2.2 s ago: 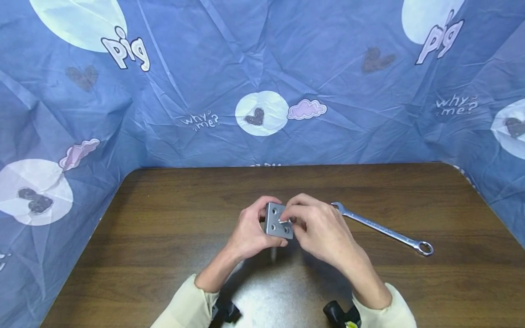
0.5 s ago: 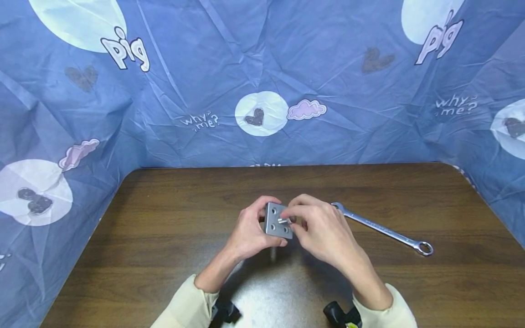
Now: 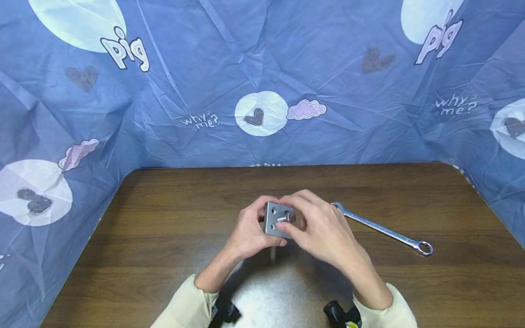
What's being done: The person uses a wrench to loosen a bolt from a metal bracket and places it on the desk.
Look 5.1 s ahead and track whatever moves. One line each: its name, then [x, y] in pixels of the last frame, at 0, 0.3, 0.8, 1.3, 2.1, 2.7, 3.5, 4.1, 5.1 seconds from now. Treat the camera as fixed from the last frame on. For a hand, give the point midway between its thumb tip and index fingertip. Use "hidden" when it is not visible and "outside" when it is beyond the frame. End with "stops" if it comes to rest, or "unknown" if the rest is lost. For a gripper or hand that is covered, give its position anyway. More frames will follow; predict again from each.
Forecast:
right hand: [277, 212] [284, 212] [283, 217] [283, 217] [281, 211] [282, 216] stops

